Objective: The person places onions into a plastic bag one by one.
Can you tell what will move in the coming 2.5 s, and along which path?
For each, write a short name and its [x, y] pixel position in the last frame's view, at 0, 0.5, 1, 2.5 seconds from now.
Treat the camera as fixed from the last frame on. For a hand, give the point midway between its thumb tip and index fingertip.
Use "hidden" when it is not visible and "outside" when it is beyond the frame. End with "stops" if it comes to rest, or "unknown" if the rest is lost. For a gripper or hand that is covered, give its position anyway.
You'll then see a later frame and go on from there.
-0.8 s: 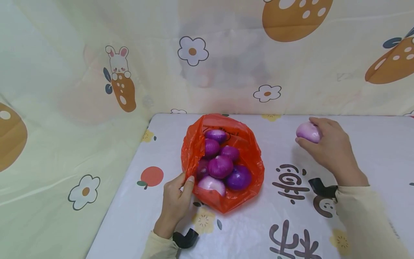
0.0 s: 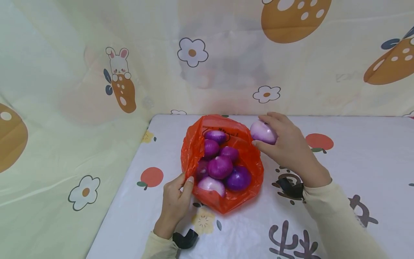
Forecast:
pale purple onion: [263, 133] [239, 140] [229, 145] [241, 157]
right hand: [262, 131] [239, 137] [229, 142] [234, 139]

